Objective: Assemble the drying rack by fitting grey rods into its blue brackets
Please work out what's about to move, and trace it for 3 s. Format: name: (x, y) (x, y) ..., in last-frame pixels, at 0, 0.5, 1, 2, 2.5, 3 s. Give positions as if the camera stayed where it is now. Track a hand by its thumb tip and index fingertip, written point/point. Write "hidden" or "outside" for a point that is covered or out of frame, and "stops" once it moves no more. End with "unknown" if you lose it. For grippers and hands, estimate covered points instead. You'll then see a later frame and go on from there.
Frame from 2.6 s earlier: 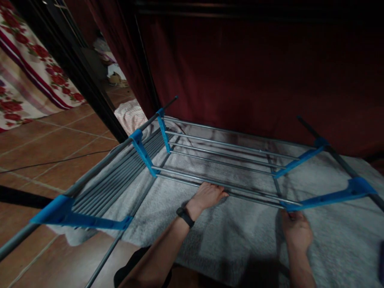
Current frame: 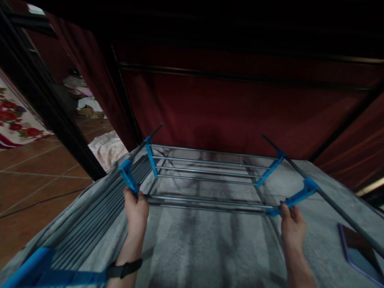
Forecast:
left hand: (144, 191)/(139, 186) (155, 186)/(150, 177) (154, 187)/(145, 177) (152, 187)/(147, 192) (152, 187)/(149, 188) (151, 183)/(137, 173)
right hand: (285, 205)/(284, 206) (291, 203)/(290, 207) (281, 202)/(283, 204) (277, 203)/(281, 198) unknown

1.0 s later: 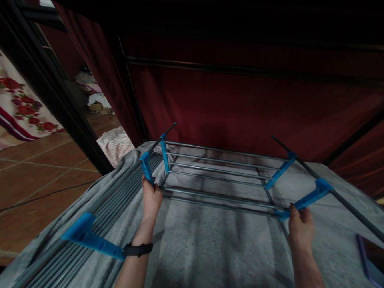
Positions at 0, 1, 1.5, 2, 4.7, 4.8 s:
drying rack frame with blue brackets: (216, 194) (210, 191) (210, 189) stops
left hand: (158, 184)/(149, 173) (156, 184)/(151, 189) (155, 184)/(153, 185) (155, 180)/(141, 170) unknown

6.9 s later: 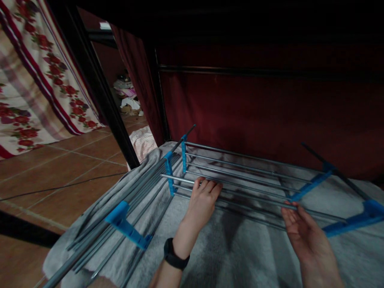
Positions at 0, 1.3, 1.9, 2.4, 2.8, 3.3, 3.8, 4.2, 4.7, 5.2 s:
grey metal rod: (243, 194) (235, 190) (235, 201) (266, 210) (326, 220) (245, 234) (233, 233) (222, 224) (228, 234) (234, 235)
left hand: (213, 193)/(224, 187) (222, 191)/(227, 185) (213, 199)/(220, 197) (235, 220)/(239, 216) (246, 218)/(248, 213) (257, 256)/(260, 254) (211, 232)/(215, 230) (204, 229)/(209, 227) (207, 236)/(211, 233) (207, 238)/(211, 236)
right hand: (297, 207)/(297, 205) (319, 200)/(314, 201) (296, 208)/(296, 210) (282, 211)/(278, 203) (310, 229)/(307, 209) (242, 237)/(233, 227) (239, 240)/(231, 233) (296, 242)/(306, 231) (335, 268)/(343, 274) (326, 257)/(335, 266)

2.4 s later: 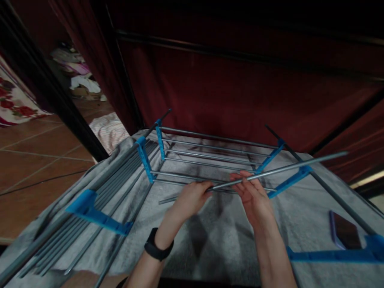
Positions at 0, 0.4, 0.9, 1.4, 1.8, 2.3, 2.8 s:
grey metal rod: (234, 182) (273, 180) (218, 203) (210, 206) (200, 200) (206, 207) (211, 208)
left hand: (209, 194)/(213, 190) (217, 190)/(219, 186) (224, 216)/(227, 214) (190, 209)/(194, 206) (183, 207)/(188, 205) (186, 213)/(190, 210) (187, 215)/(191, 212)
right hand: (244, 179)/(242, 174) (260, 187)/(260, 174) (216, 206)/(208, 200) (215, 210)/(208, 207) (256, 202)/(263, 193) (278, 214)/(282, 216) (274, 209)/(279, 213)

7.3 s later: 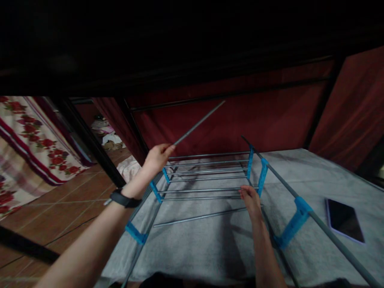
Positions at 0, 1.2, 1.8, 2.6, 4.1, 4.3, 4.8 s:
grey metal rod: (168, 150) (207, 191) (209, 188) (205, 190) (195, 187) (197, 187) (200, 189)
left hand: (174, 147)/(173, 150) (207, 193)/(209, 190) (209, 190)/(209, 188) (204, 191)/(209, 188) (172, 192)/(176, 192) (179, 192)/(180, 192) (188, 193)/(188, 193)
right hand: (242, 188)/(241, 188) (228, 176)/(230, 175) (239, 170)/(241, 170) (241, 172)/(244, 171) (243, 172)/(246, 173) (246, 171)/(250, 175) (244, 171)/(238, 174)

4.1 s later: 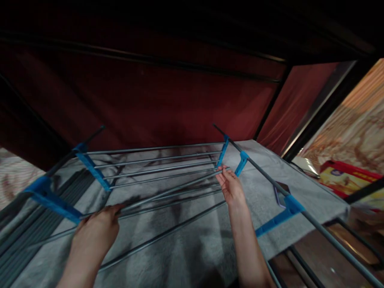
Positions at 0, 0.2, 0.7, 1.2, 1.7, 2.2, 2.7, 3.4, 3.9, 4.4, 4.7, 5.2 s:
grey metal rod: (159, 198) (162, 197) (167, 198) (164, 199) (166, 198) (189, 190) (199, 188) (167, 200) (223, 179) (184, 185) (161, 192) (171, 198)
left hand: (114, 214)/(124, 209) (130, 210)/(131, 208) (147, 209)/(146, 208) (147, 208)/(147, 213) (154, 209)/(155, 206) (184, 215)/(181, 213) (206, 270)/(210, 260) (158, 206)/(170, 192) (184, 209)/(179, 192) (151, 203)/(160, 193) (140, 203)/(147, 193) (165, 202)/(167, 203)
right hand: (223, 169)/(226, 170) (226, 168)/(230, 172) (224, 167)/(216, 171) (200, 174)/(197, 178) (191, 185)/(196, 183) (195, 178)/(196, 175) (193, 207)/(192, 184) (180, 200)/(174, 199) (217, 193)/(205, 185) (202, 180)/(201, 170) (190, 181)/(190, 178) (192, 188)/(195, 190)

